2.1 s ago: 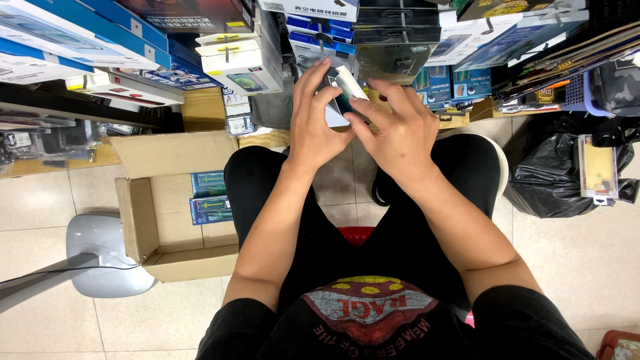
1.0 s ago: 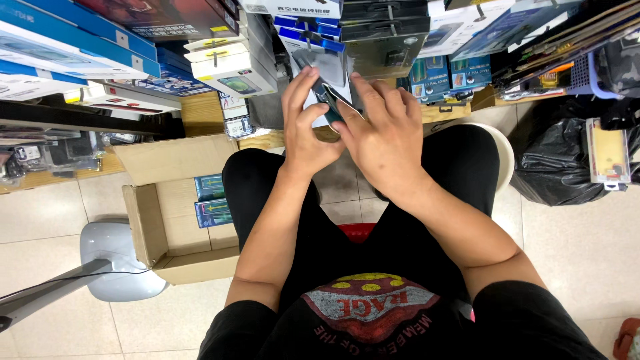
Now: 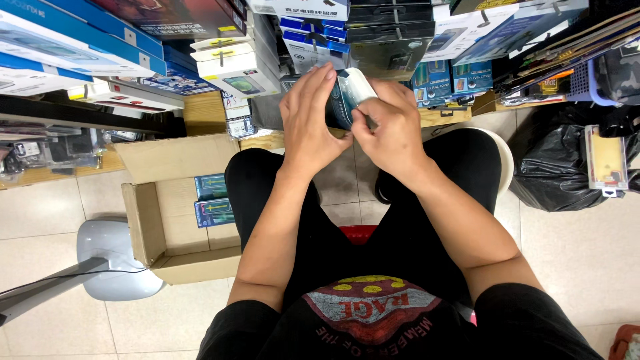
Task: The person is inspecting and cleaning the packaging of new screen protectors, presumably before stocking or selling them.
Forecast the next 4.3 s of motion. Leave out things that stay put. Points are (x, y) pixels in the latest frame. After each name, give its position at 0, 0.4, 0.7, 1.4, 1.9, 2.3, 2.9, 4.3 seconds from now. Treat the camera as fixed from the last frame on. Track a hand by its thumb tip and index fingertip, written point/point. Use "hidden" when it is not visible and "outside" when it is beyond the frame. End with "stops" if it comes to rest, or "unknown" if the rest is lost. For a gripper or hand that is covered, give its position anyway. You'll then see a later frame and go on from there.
dark blue screen protector box: (345, 99) (340, 100) (335, 99) (326, 101) (324, 106) (326, 106) (292, 102) (256, 219)
blue screen protector in clear tray: hidden hidden hidden hidden hidden hidden (387, 67) (331, 213)
clear plastic sleeve: hidden hidden hidden hidden hidden hidden (392, 65) (332, 214)
left hand: (353, 118)/(332, 74) (349, 128)/(330, 69) (346, 125)/(327, 68) (348, 128)/(330, 65) (350, 129)/(334, 72) (350, 132)/(343, 79) (325, 128)/(307, 68) (298, 238)/(340, 190)
right hand: (358, 111)/(360, 114) (365, 108)/(366, 114) (361, 100)/(361, 108) (364, 94)/(366, 104) (354, 103)/(358, 116) (367, 101)/(371, 112) (444, 58)/(440, 72) (333, 156)/(328, 141)

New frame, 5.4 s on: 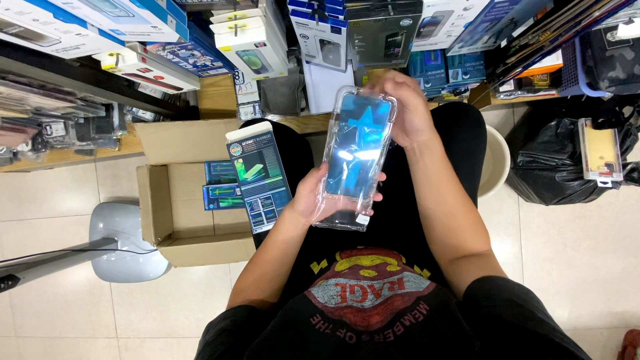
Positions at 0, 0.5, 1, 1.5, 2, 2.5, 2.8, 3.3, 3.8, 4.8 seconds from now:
blue screen protector in clear tray: (359, 146) (409, 98) (382, 132) (369, 141) (356, 137) (364, 132) (369, 131) (368, 132) (363, 131) (358, 138)
clear plastic sleeve: (353, 165) (359, 206) (338, 182) (330, 177) (334, 182) (332, 167) (331, 171) (329, 174) (330, 175) (314, 165)
left hand: (326, 161)/(368, 160) (342, 205)/(379, 179) (335, 185)/(343, 152) (328, 172)/(335, 151) (318, 162)/(335, 143) (322, 170)/(324, 143) (323, 169)/(323, 143) (324, 170)/(326, 146) (324, 171)/(327, 149) (316, 170)/(315, 141)
right hand: (387, 88)/(377, 89) (468, 58)/(413, 32) (428, 101)/(363, 72) (423, 94)/(347, 78) (409, 100)/(335, 80) (394, 106)/(351, 69) (410, 100)/(351, 71) (418, 88)/(354, 76) (406, 80)/(348, 67) (397, 106)/(342, 80)

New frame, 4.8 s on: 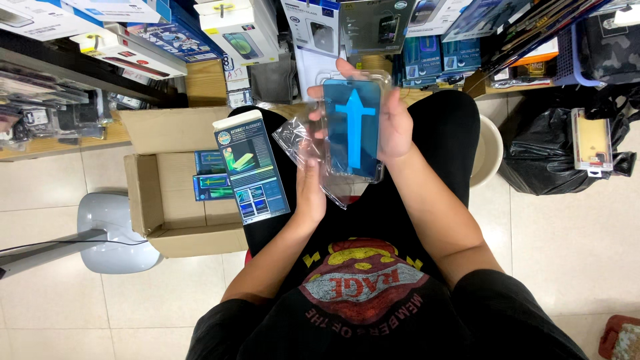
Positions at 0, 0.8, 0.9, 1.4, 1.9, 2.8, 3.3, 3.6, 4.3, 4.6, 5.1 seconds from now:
blue screen protector in clear tray: (354, 127) (332, 149) (331, 148) (325, 148) (308, 141) (345, 170) (338, 170) (339, 171) (336, 159) (320, 152) (322, 156)
clear plastic sleeve: (308, 155) (318, 154) (313, 154) (309, 153) (302, 145) (339, 170) (334, 172) (334, 172) (334, 159) (318, 155) (319, 158)
left hand: (310, 160)/(309, 130) (321, 157)/(333, 130) (322, 158)/(332, 133) (294, 152)/(324, 131) (270, 135)/(316, 110) (309, 166)/(350, 156) (301, 163)/(340, 156) (302, 162)/(344, 155) (301, 154)/(338, 137) (283, 140)/(332, 120) (289, 152)/(334, 130)
right hand: (395, 93)/(338, 65) (310, 145)/(329, 83) (322, 145)/(326, 85) (322, 181)/(310, 130) (330, 227)/(316, 189) (344, 190)/(334, 137) (348, 193)/(337, 148) (356, 192)/(350, 147) (333, 213)/(325, 165) (333, 231)/(322, 191) (340, 221)/(328, 179)

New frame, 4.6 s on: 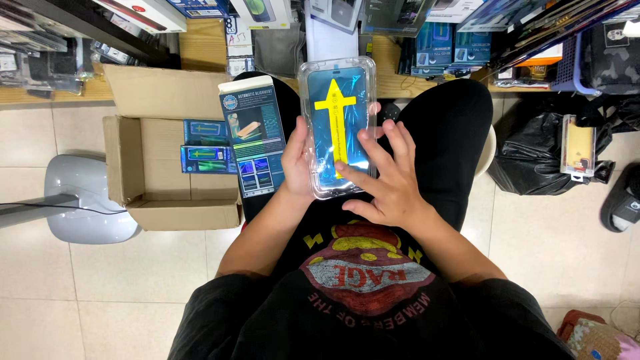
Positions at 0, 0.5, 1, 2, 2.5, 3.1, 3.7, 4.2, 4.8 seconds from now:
blue screen protector in clear tray: (338, 127) (340, 131) (349, 150) (342, 134) (329, 124) (352, 134) (401, 116) (415, 127) (409, 109)
clear plastic sleeve: (335, 130) (337, 133) (342, 150) (338, 136) (325, 127) (325, 131) (312, 133) (314, 139) (318, 141)
left hand: (301, 110)/(353, 95) (306, 124)/(354, 105) (313, 143)/(357, 133) (304, 127)/(347, 110) (294, 116)/(342, 93) (340, 155)/(353, 105) (303, 150)/(322, 90) (308, 149)/(321, 99) (315, 150)/(326, 105)
right hand: (342, 210)/(335, 169) (353, 200)/(345, 156) (367, 171)/(355, 127) (344, 202)/(337, 158) (360, 207)/(346, 172) (333, 185)/(390, 104) (446, 149)/(391, 97) (456, 153)/(386, 107) (458, 131)/(388, 91)

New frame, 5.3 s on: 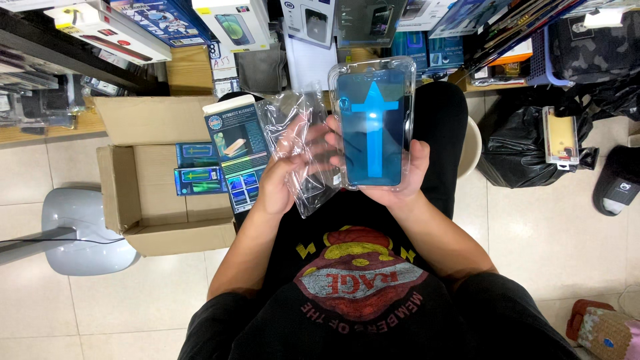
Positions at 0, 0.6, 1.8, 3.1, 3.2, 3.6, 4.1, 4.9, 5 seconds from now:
blue screen protector in clear tray: (374, 124) (330, 138) (312, 155) (331, 172) (329, 172) (332, 164) (345, 159) (391, 138) (392, 137)
clear plastic sleeve: (301, 152) (297, 145) (312, 145) (330, 163) (328, 162) (329, 156) (320, 151) (303, 153) (301, 152)
left hand: (299, 162)/(305, 117) (297, 152)/(300, 118) (271, 138)/(319, 119) (293, 154)/(339, 144) (289, 153)/(336, 141) (313, 166)/(340, 137) (320, 156)/(328, 116) (291, 147)/(291, 125) (296, 148)/(290, 130)
right hand: (420, 143)/(352, 112) (323, 184)/(345, 126) (315, 215)/(301, 173) (337, 195)/(324, 149) (339, 195)/(327, 151) (335, 183)/(368, 114) (329, 192)/(372, 102) (445, 123)/(372, 85) (444, 121)/(374, 83)

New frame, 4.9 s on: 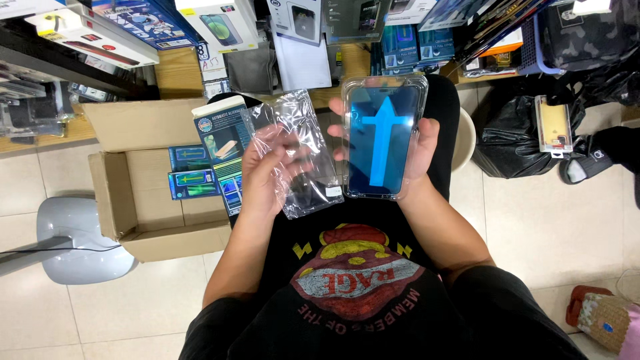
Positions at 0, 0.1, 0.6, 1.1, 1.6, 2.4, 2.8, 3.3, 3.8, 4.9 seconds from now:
dark blue screen protector box: (224, 152) (224, 152) (224, 152) (224, 152) (224, 152) (224, 152) (224, 152) (224, 152) (232, 158) (287, 204)
blue screen protector in clear tray: (382, 136) (383, 135) (392, 135) (395, 77) (384, 71) (347, 87) (327, 153) (322, 161) (334, 147) (346, 131)
clear plastic sleeve: (295, 154) (294, 153) (298, 157) (328, 187) (324, 193) (343, 196) (327, 160) (322, 161) (334, 147) (345, 129)
left hand: (283, 148)/(282, 126) (288, 149)/(281, 131) (298, 154)/(290, 140) (322, 183)/(320, 158) (316, 187)/(322, 157) (335, 176)/(328, 163) (325, 154)/(321, 131) (311, 145)/(301, 134) (232, 143)/(207, 119) (291, 179)/(271, 176)
right hand: (434, 119)/(361, 84) (434, 117)/(362, 81) (439, 126)/(380, 78) (467, 40)/(355, 10) (447, 21)/(341, 6) (393, 56)/(312, 31) (357, 110)/(312, 85) (330, 135)/(335, 106) (349, 110)/(353, 95) (408, 118)/(435, 99)

